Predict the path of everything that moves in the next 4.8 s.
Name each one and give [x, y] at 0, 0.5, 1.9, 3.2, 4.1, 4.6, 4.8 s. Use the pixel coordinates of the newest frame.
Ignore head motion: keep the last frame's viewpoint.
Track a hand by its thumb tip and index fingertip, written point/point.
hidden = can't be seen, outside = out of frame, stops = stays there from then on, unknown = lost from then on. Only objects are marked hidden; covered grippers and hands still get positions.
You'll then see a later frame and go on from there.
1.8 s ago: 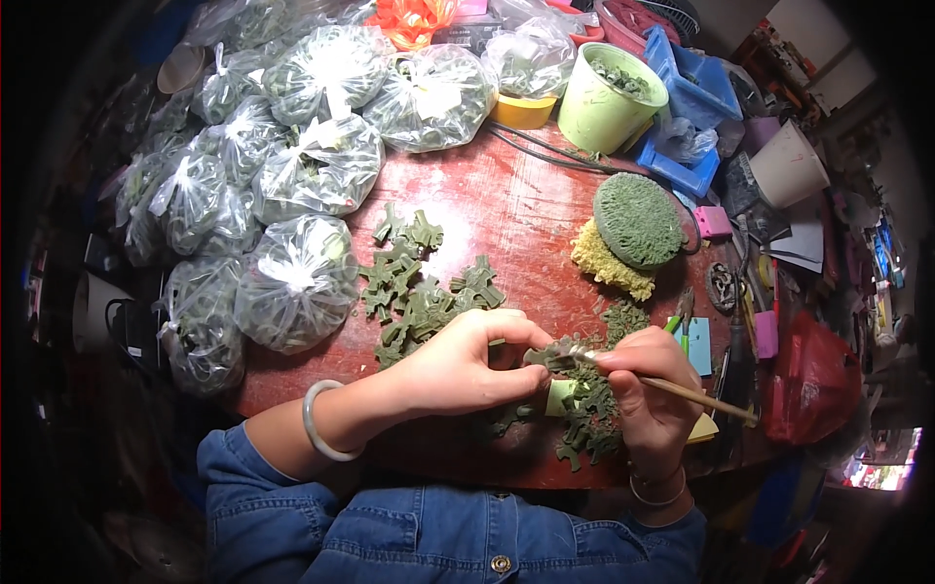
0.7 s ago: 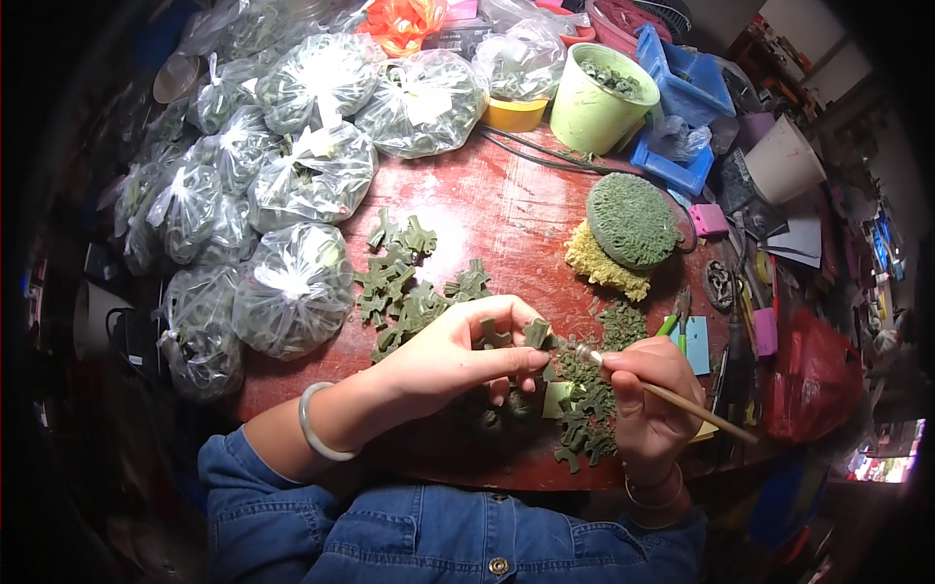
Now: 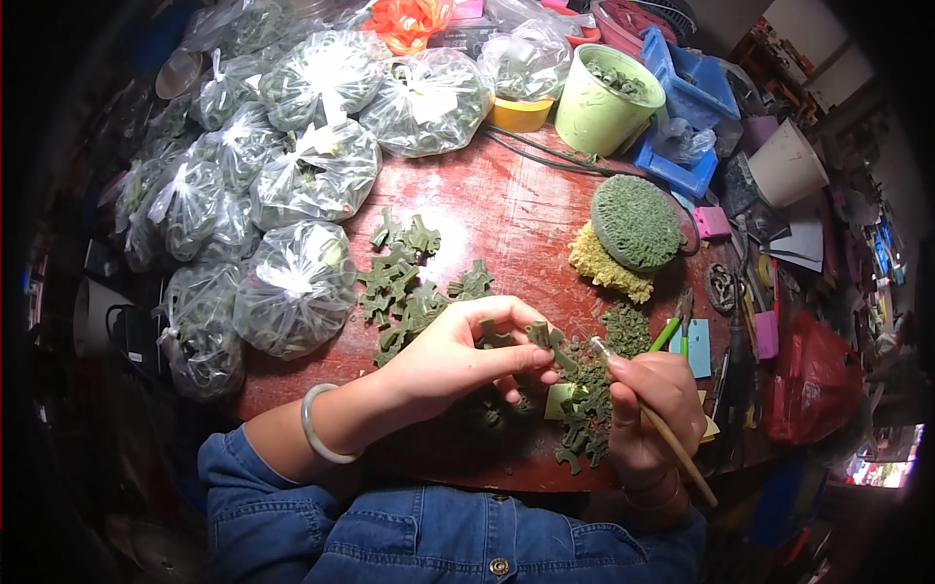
wooden-handled craft knife: [652, 416] [622, 384] [630, 399] [655, 400] stops
right hand: [599, 385]/[615, 361] [578, 374]/[598, 343] [619, 399]/[616, 351] [607, 383]/[602, 354] [605, 384]/[601, 354] stops

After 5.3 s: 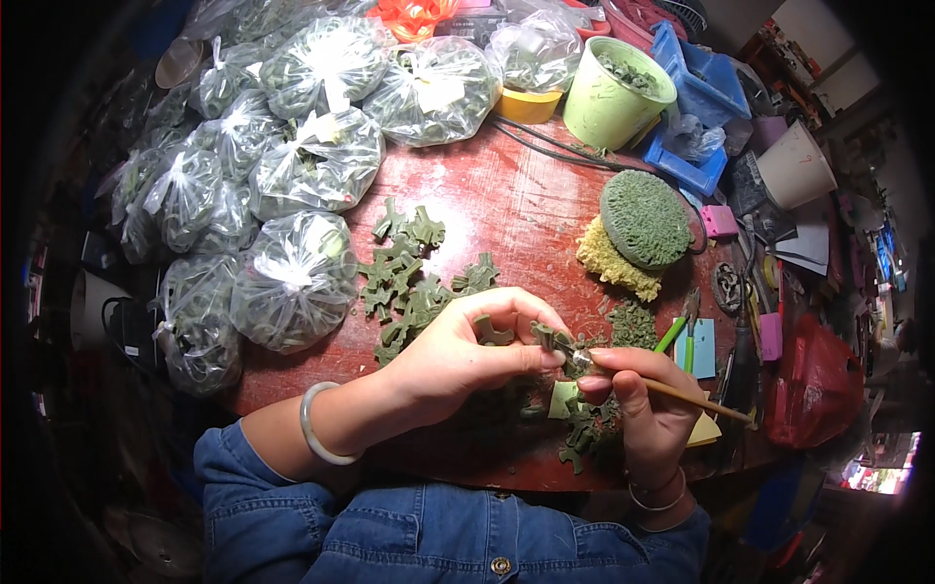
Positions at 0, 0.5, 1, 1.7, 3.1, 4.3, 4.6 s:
wooden-handled craft knife: [660, 387] [676, 370] [670, 391] [660, 408] [634, 366] [576, 378] [618, 381]
small green plastic piece: [555, 342] [540, 343] [541, 337] [539, 310] [574, 345] hidden hidden
small green plastic piece: hidden hidden hidden hidden hidden [536, 355] [560, 350]
small bunch of green plastic pieces: [491, 331] hidden hidden [476, 309] [489, 328] [476, 303] [502, 338]
left hand: [552, 363]/[560, 333] [522, 344]/[548, 334] [530, 344]/[546, 329] [537, 329]/[545, 312] [548, 335]/[569, 324] [536, 307]/[533, 301] [556, 362]/[557, 341]
right hand: [616, 375]/[602, 352] [655, 357]/[630, 357] [630, 379]/[616, 364] [614, 377]/[616, 357] [609, 356]/[617, 325] [560, 372]/[557, 348] [583, 369]/[590, 348]

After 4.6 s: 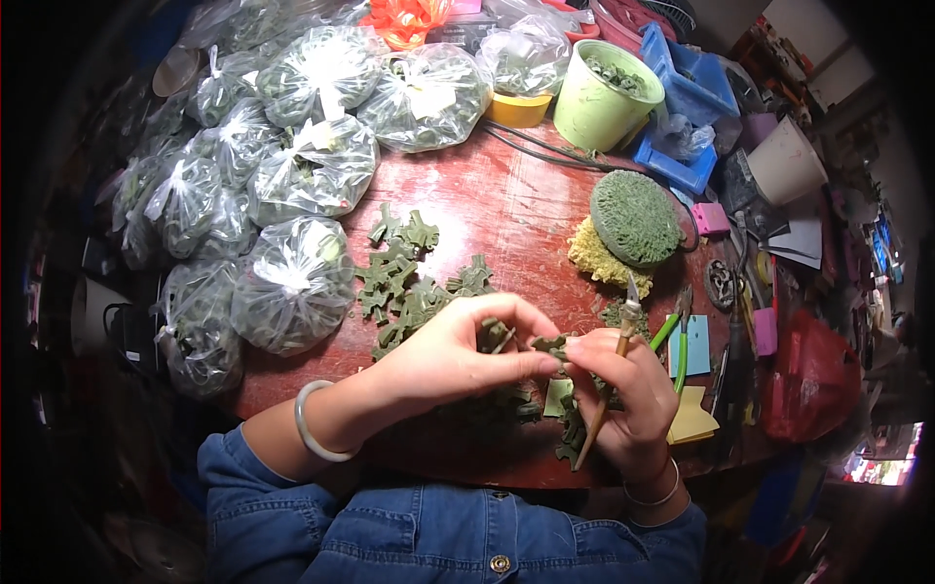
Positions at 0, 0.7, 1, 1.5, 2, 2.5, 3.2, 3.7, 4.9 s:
wooden-handled craft knife: [611, 377] [677, 360] [620, 413] [651, 394] [612, 375] [645, 396] [648, 390] [656, 382] [658, 380]
left hand: [549, 359]/[550, 339] [548, 370]/[558, 340] [546, 358]/[556, 334] [550, 362]/[564, 349] [561, 369]/[563, 355] [551, 351]/[553, 332] [548, 351]/[550, 327] [550, 352]/[552, 334] [551, 366]/[545, 363]
right hand: [575, 366]/[582, 345] [629, 344]/[623, 328] [570, 389]/[576, 361] [600, 377]/[602, 351] [583, 361]/[588, 331] [602, 377]/[598, 352] [606, 373]/[600, 349] [619, 369]/[608, 350] [620, 366]/[605, 358]

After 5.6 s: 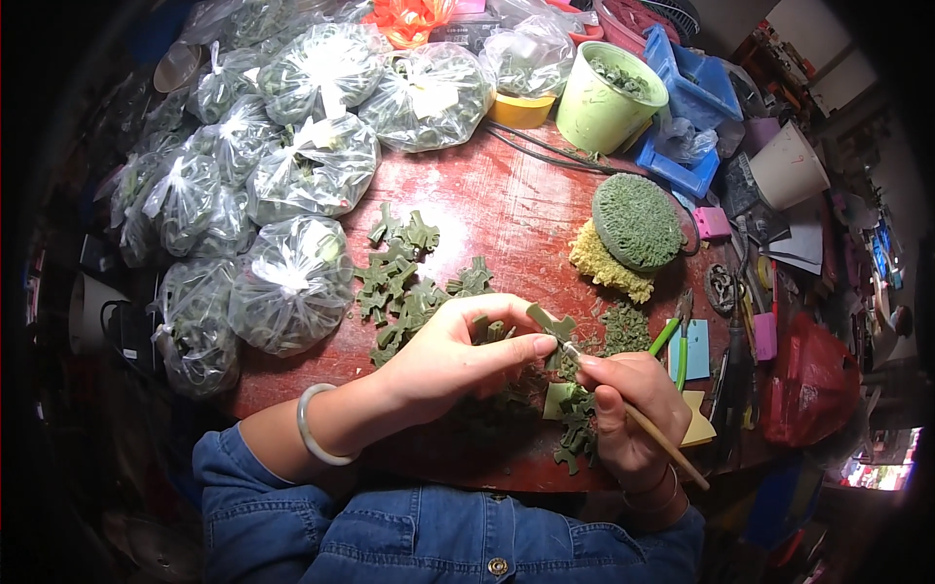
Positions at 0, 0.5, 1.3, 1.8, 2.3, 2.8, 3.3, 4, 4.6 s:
wooden-handled craft knife: [633, 413] [628, 415] [621, 418] [624, 416] [620, 382] [628, 381] [635, 414] [639, 416] [603, 387]
small green plastic piece: [551, 324] [551, 324] [544, 336] [548, 339] [544, 335] [562, 372] [544, 326] [546, 313] [512, 326]
small bunch of green plastic pieces: [489, 331] [490, 331] [496, 354] [494, 352] [483, 332] [497, 354] [479, 328] [475, 323] [483, 337]
left hand: [547, 346]/[550, 339] [544, 346]/[550, 339] [529, 352]/[553, 325] [539, 358]/[557, 334] [546, 346]/[543, 331] [550, 382]/[550, 365] [539, 343]/[548, 321] [536, 326]/[547, 317] [516, 296]/[521, 294]

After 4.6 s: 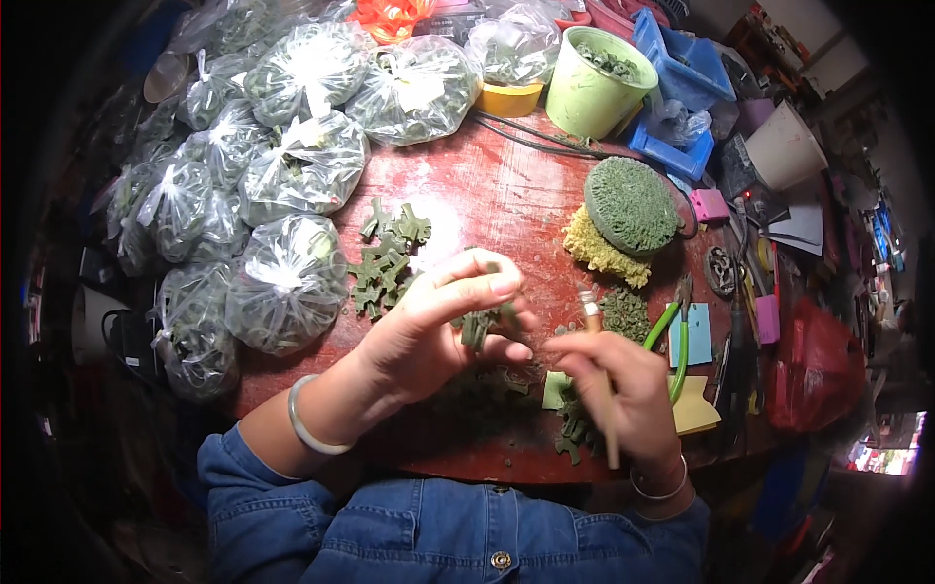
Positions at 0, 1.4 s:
wooden-handled craft knife: [602, 375] [677, 344]
small bunch of green plastic pieces: [476, 327] [491, 342]
left hand: [508, 284]/[514, 282] [544, 370]/[559, 342]
right hand: [568, 368]/[566, 338] [644, 330]/[625, 320]

